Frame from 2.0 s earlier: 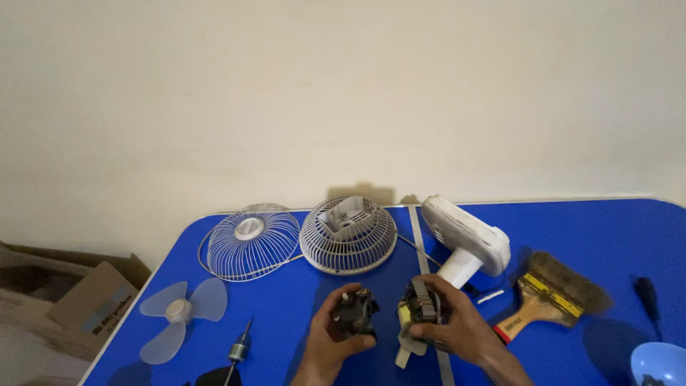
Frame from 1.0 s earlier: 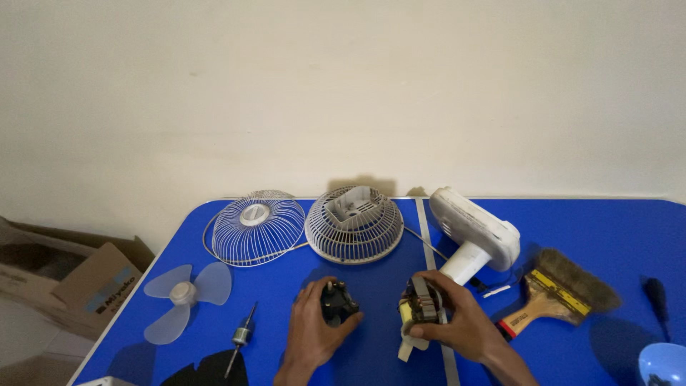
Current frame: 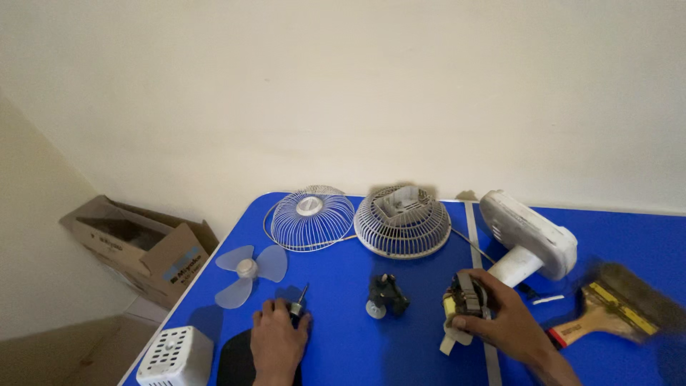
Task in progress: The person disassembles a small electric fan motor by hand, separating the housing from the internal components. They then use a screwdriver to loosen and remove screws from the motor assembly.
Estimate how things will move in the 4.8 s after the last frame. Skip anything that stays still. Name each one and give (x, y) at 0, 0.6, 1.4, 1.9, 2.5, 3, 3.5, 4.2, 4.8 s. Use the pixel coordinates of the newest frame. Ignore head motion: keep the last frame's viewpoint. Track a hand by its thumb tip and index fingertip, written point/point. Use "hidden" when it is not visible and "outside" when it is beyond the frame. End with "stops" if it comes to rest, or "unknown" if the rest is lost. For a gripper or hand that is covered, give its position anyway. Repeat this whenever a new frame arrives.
motor stator with yellow coil: (466, 302) (472, 307) (474, 295) (469, 295) (467, 305) (468, 304) (467, 304) (458, 300) (452, 297)
metal rotor with shaft: (296, 309) (413, 277) (424, 286) (431, 291) (431, 291) (434, 295) (437, 300) (439, 297) (432, 292)
left hand: (307, 320)/(284, 311) (415, 286)/(411, 267) (430, 300)/(430, 279) (439, 308)/(433, 283) (435, 306)/(432, 284) (436, 307)/(434, 288) (438, 313)/(432, 294) (443, 313)/(438, 287) (436, 307)/(429, 285)
right hand: (451, 320)/(456, 279) (457, 330)/(460, 281) (464, 317)/(462, 271) (463, 317)/(459, 272) (455, 337)/(460, 276) (450, 333)/(459, 276) (449, 333)/(457, 275) (442, 332)/(451, 274) (450, 336)/(446, 263)

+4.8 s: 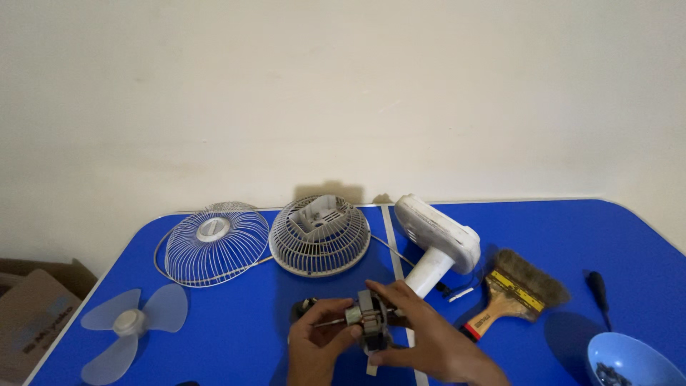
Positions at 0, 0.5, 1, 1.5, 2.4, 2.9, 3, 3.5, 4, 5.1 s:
motor stator with yellow coil: (373, 320) (372, 322) (374, 320) (387, 318) (389, 319) (386, 319) (385, 318) (376, 318) (373, 315) (374, 304)
metal rotor with shaft: (354, 315) (351, 317) (357, 315) (371, 314) (375, 317) (371, 318) (371, 316) (364, 314) (359, 316) (371, 311)
left hand: (359, 329)/(351, 306) (360, 328)/(352, 303) (348, 319)/(352, 302) (368, 325)/(364, 304) (372, 333)/(368, 308) (368, 335)/(365, 306) (368, 333)/(362, 307) (360, 323)/(357, 302) (359, 322)/(343, 285) (352, 312)/(355, 283)
right hand: (374, 363)/(365, 282) (382, 354)/(368, 288) (385, 351)/(366, 282) (385, 351)/(373, 286) (390, 350)/(372, 289) (385, 353)/(368, 291) (382, 350)/(368, 288) (368, 352)/(360, 286) (369, 345)/(375, 283) (375, 332)/(375, 277)

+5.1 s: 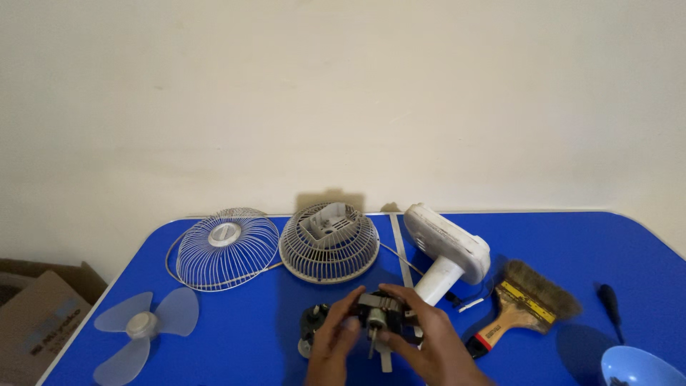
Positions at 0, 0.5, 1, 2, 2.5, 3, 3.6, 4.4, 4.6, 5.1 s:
motor stator with yellow coil: (379, 311) (376, 317) (378, 323) (361, 322) (359, 325) (358, 338) (363, 341) (363, 335) stops
metal rotor with shaft: (376, 318) (375, 324) (376, 322) (357, 316) (353, 318) (354, 333) (361, 335) (360, 330) stops
left hand: (357, 319)/(361, 290) (372, 330)/(364, 297) (368, 324)/(365, 302) (346, 313)/(349, 295) (343, 317)/(348, 294) (340, 329)/(346, 308) (344, 333)/(344, 320) (350, 346)/(347, 307) stops
right hand: (380, 340)/(380, 284) (382, 339)/(373, 296) (383, 330)/(382, 307) (384, 335)/(379, 280) (389, 311)/(378, 288) (378, 342)/(369, 303) (383, 356)/(369, 313) (389, 337)/(388, 320) (389, 335)/(387, 321) (377, 357)/(380, 314)

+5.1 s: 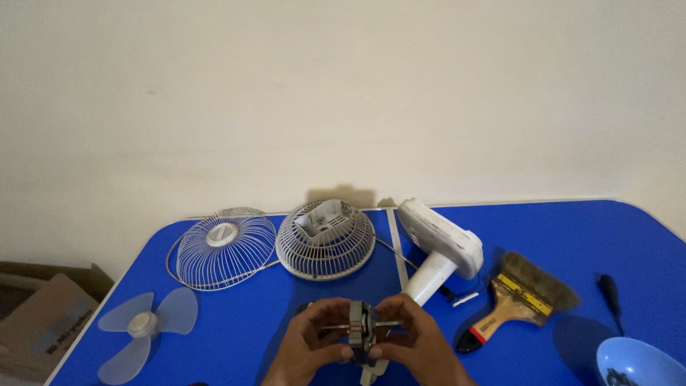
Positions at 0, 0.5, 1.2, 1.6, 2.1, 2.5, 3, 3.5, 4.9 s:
motor stator with yellow coil: (360, 331) (363, 336) (369, 333) (369, 335) (366, 337) (369, 337) (371, 332) (377, 330) (406, 322)
metal rotor with shaft: (357, 326) (360, 332) (365, 328) (365, 329) (364, 329) (365, 329) (367, 326) (375, 325) (409, 308)
left hand: (349, 351)/(349, 307) (353, 360)/(351, 309) (364, 354)/(358, 305) (361, 354)/(357, 308) (360, 354)/(355, 307) (363, 354)/(356, 305) (368, 349)/(356, 301) (378, 350)/(363, 301) (290, 306)/(295, 295)
right hand: (375, 356)/(378, 313) (377, 359)/(369, 308) (386, 358)/(377, 309) (386, 352)/(377, 309) (386, 352)/(376, 309) (389, 357)/(379, 312) (394, 338)/(381, 308) (383, 325)/(380, 299) (425, 299)/(415, 293)

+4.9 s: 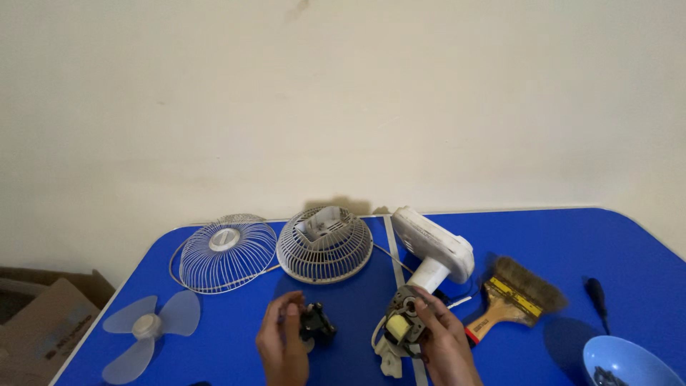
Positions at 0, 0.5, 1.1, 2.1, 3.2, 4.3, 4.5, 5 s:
black motor gearbox housing: (315, 323) (315, 323) (309, 319) (343, 335) (363, 333) stops
metal rotor with shaft: (407, 308) (410, 306) (411, 303) (410, 305) (395, 321) (391, 324) stops
left hand: (292, 303)/(298, 294) (314, 336)/(291, 297) (337, 334)/(304, 301) (334, 351)/(346, 309) (379, 366)/(359, 313) (374, 371)/(357, 314) (376, 369)/(354, 313) (383, 367)/(355, 316)
right hand: (422, 298)/(413, 293) (421, 299)/(412, 287) (422, 300)/(412, 288) (421, 303)/(414, 292) (403, 320)/(404, 294) (393, 326)/(398, 298) (392, 327)/(398, 299) (389, 331)/(395, 300)

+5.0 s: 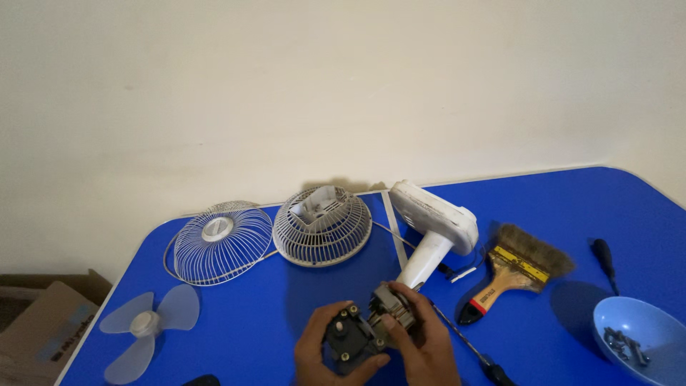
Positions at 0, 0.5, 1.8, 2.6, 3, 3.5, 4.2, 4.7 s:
black motor gearbox housing: (350, 338) (347, 336) (348, 334) (333, 317) (333, 312) (332, 315) (331, 325) (331, 326)
motor stator with yellow coil: (392, 311) (380, 318) (374, 313) (364, 311) (365, 308) (366, 313) (364, 324) (364, 323)
metal rotor with shaft: (386, 310) (383, 311) (377, 308) (367, 300) (371, 297) (373, 306) (371, 319) (371, 320)
black-handled screwdriver: (482, 359) (482, 359) (482, 359) (482, 359) (482, 359) (487, 339) (463, 290) (459, 286)
left hand: (382, 358)/(349, 306) (380, 354)/(351, 304) (391, 346)/(348, 297) (373, 330)/(344, 291) (372, 330)/(347, 290) (368, 339)/(347, 284) (367, 352)/(353, 296) (368, 352)/(352, 296)
right hand: (386, 319)/(390, 286) (390, 318)/(381, 291) (384, 317)/(379, 289) (415, 302)/(399, 269) (483, 377)/(496, 348) (499, 361)/(487, 339) (481, 306)/(482, 292) (478, 300)/(480, 287)

